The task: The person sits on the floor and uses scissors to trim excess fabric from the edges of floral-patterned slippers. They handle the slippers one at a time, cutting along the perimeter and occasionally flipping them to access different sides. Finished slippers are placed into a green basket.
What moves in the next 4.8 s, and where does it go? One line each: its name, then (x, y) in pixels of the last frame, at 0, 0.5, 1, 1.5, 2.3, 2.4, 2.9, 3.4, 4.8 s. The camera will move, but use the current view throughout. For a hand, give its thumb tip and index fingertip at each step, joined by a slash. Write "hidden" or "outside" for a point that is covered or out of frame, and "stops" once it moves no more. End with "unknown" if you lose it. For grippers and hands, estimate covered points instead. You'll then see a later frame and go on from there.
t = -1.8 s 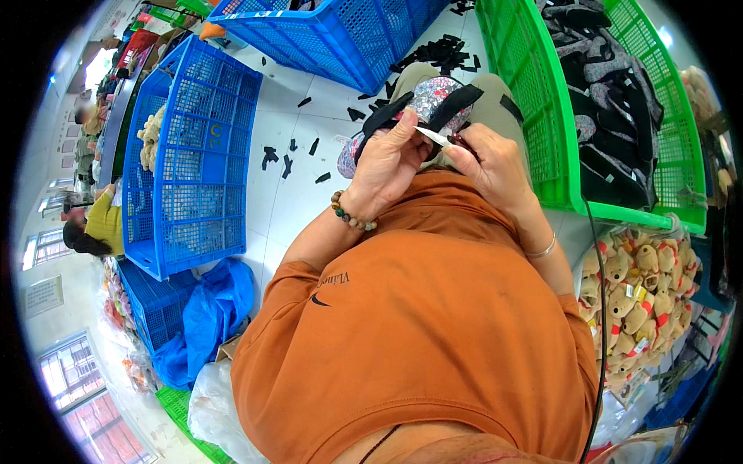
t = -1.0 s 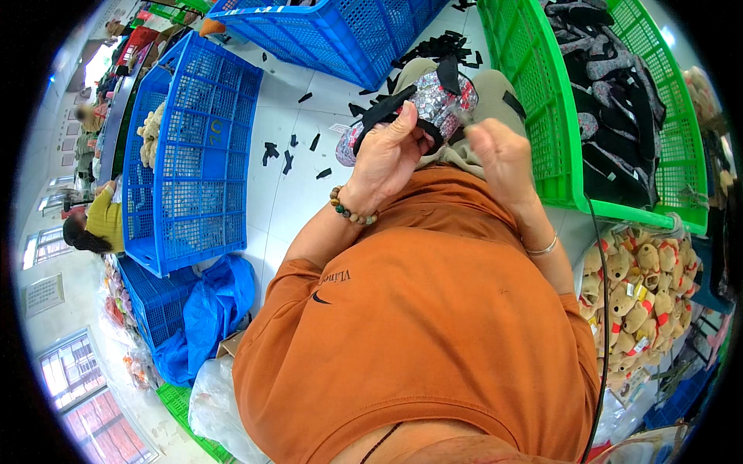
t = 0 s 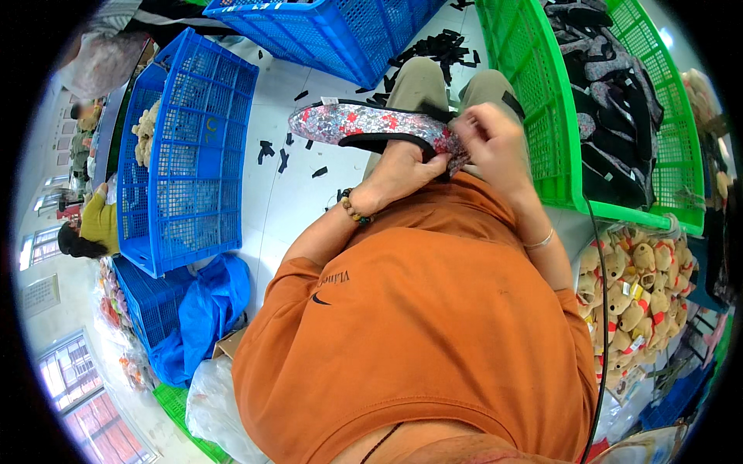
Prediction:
floral slipper with black trim: (381, 125) (415, 122) (419, 132) (400, 108) (424, 114) (424, 115) (422, 115) (433, 103) (441, 103)
scissors with red handles: (460, 121) (474, 119) (483, 120) (459, 119) (503, 108) (500, 112) (510, 108) (487, 108) (459, 119)
left hand: (446, 154)/(449, 141) (413, 104)/(423, 116) (409, 103)/(420, 115) (440, 146)/(441, 121) (424, 137)/(419, 95) (424, 137)/(419, 96) (423, 138)/(421, 100) (424, 128)/(428, 87) (436, 120)/(429, 110)
right hand: (461, 128)/(468, 114) (457, 128)/(470, 111) (474, 122)/(478, 116) (442, 126)/(452, 104) (487, 109)/(489, 107) (481, 115)/(484, 106) (488, 109)/(492, 118) (469, 119)/(475, 102) (446, 128)/(475, 120)

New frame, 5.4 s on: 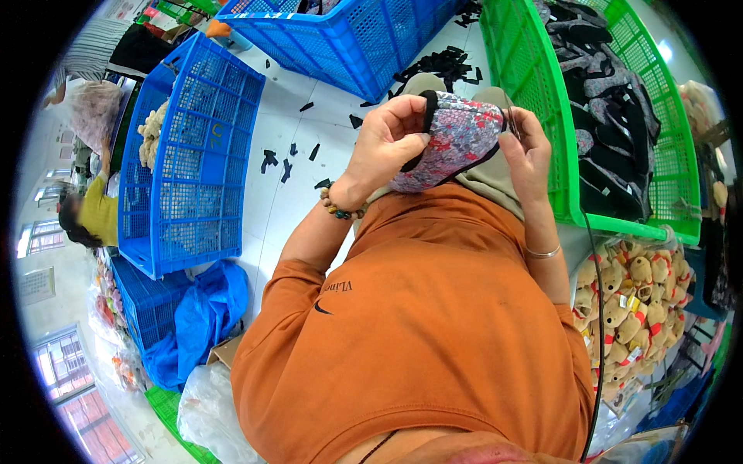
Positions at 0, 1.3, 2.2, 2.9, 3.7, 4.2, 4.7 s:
floral slipper with black trim: (450, 137) (453, 107) (472, 121) (417, 166) (397, 174) (398, 173) (400, 182)
scissors with red handles: (511, 122) (471, 160) (493, 129) (478, 135) (469, 137) (471, 138) (470, 147)
left hand: (437, 136)/(442, 109) (406, 89)/(417, 90) (440, 109)/(453, 98) (443, 133)/(447, 128) (414, 135)/(423, 140) (406, 139)/(412, 132) (416, 145)/(427, 139)
right hand: (495, 131)/(502, 113) (448, 160)/(457, 141) (488, 133)/(496, 111) (463, 143)/(468, 153) (460, 141)/(460, 148) (459, 141)/(456, 148) (452, 156)/(460, 156)

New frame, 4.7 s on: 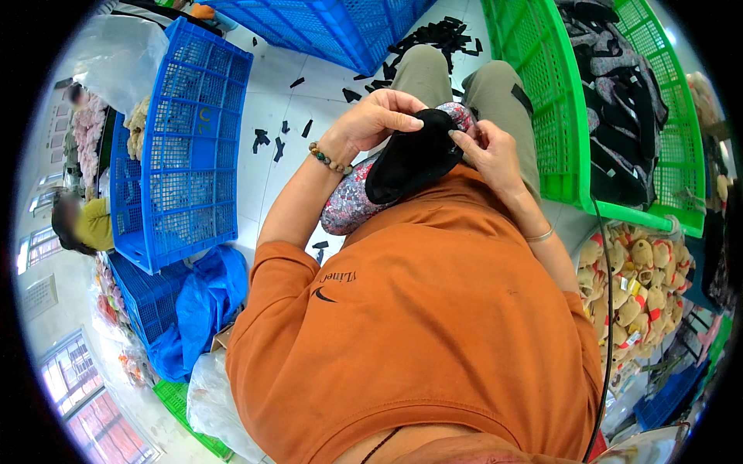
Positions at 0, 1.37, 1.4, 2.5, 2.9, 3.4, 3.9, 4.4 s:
scissors with red handles: (476, 125) (482, 120) (481, 120) (468, 127) (496, 130) (481, 132) (475, 139) (474, 118)
left hand: (419, 125)/(430, 117) (433, 127)/(442, 122) (433, 127)/(441, 123) (445, 113)/(449, 120) (443, 109)/(447, 117) (444, 108)/(447, 118) (438, 108)/(441, 116) (444, 128)/(451, 121)
right hand: (457, 135)/(465, 135) (464, 143)/(456, 127) (465, 143)/(456, 128) (463, 123)/(468, 118) (491, 128)/(499, 132) (469, 140)/(498, 147) (452, 143)/(466, 131) (456, 140)/(458, 118)

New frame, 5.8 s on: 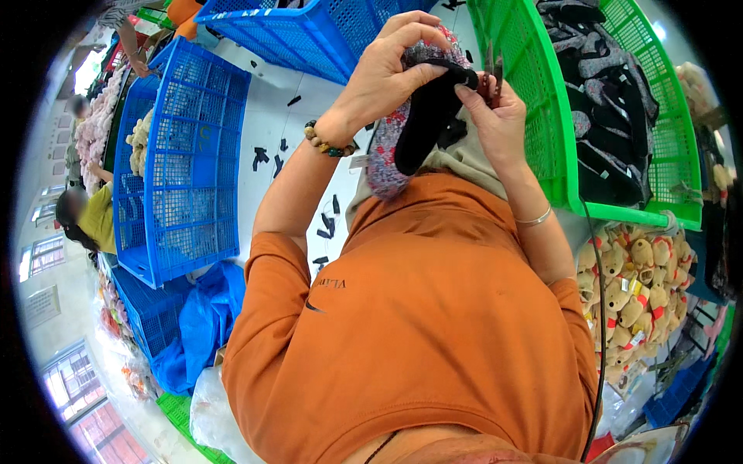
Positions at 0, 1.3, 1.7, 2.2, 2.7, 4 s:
floral slipper with black trim: (420, 114) (440, 130) (442, 133) (441, 129) stops
scissors with red handles: (493, 81) (461, 114) (468, 104) (469, 93) (483, 88) (449, 101)
left hand: (442, 70)/(452, 56) (417, 97)/(424, 106) (420, 97)/(427, 106) (414, 94)/(417, 92) (412, 101)/(417, 96) (407, 92)/(415, 88)
right hand: (457, 87)/(463, 84) (450, 126)/(475, 114) (457, 114)/(481, 111) (447, 108)/(445, 100) (459, 97)/(455, 103) (442, 96)/(452, 94)

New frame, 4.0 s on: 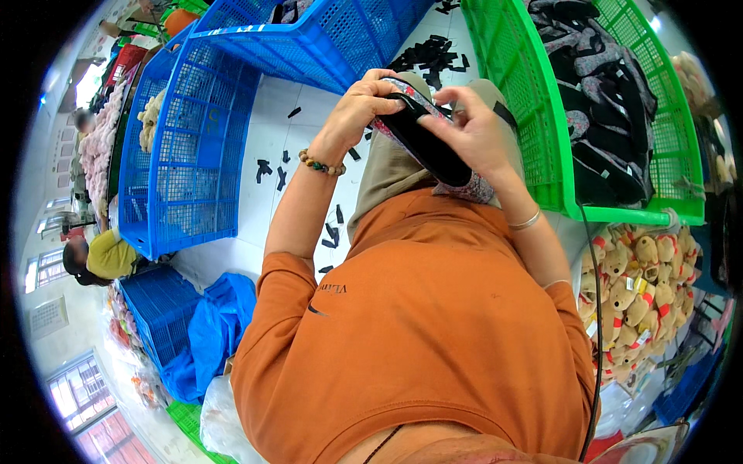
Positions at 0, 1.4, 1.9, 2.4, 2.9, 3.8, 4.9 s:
scissors with red handles: (442, 114) (623, 283) hidden hidden hidden hidden (619, 74)
stack of black-soled floral slippers: hidden hidden hidden hidden (632, 192) (631, 110) (605, 68)
left hand: (400, 106)/(409, 101) (429, 90)/(426, 87) (461, 94)/(457, 88) (470, 91)/(465, 84) (465, 92)/(462, 85) (610, 53)/(599, 64) (605, 61)/(602, 63)
right hand: (434, 110)/(445, 106) (625, 286)/(623, 294) (644, 151)/(642, 150) (617, 169)/(621, 164) (633, 187)/(633, 199) (637, 115)/(633, 121) (614, 72)/(617, 89)

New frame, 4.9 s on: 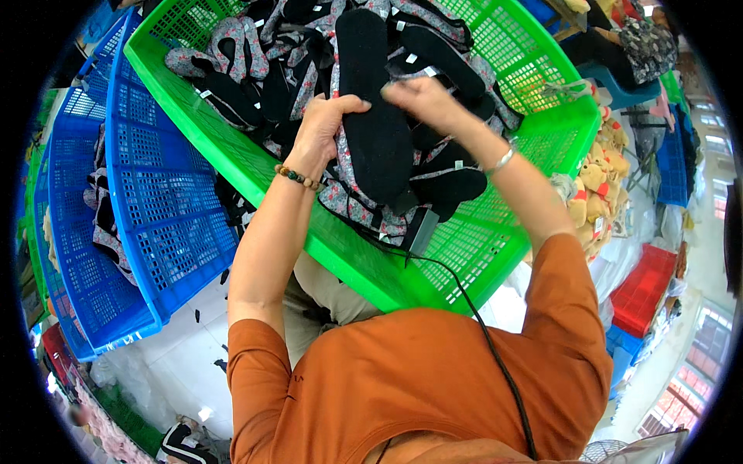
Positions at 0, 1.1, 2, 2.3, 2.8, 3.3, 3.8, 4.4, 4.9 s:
scissors with red handles: (395, 81) (429, 110) hidden hidden hidden hidden hidden hidden hidden
stack of black-soled floral slippers: (371, 107) (359, 114) (359, 107) (365, 106) (361, 95) (358, 92) (363, 98) (371, 92) (278, 131)
bunch of black-soled floral slippers: hidden hidden (475, 156) (475, 112) (441, 99) (442, 90) (450, 103) (461, 113) (438, 58)
left hand: (364, 102)/(364, 98) (332, 82)/(342, 81) (332, 75)/(342, 74) (334, 73)/(347, 71) (338, 70)/(350, 70) (337, 67)/(351, 68) (344, 69)/(357, 73) (353, 66)/(364, 69) (230, 113)/(244, 103)
right hand: (387, 90)/(405, 102) (418, 134)/(423, 139) (484, 153)/(486, 143) (478, 119)/(482, 124) (448, 108)/(457, 120) (439, 101)/(458, 124) (441, 130)/(449, 140) (440, 138)/(449, 147) (436, 61)/(440, 51)

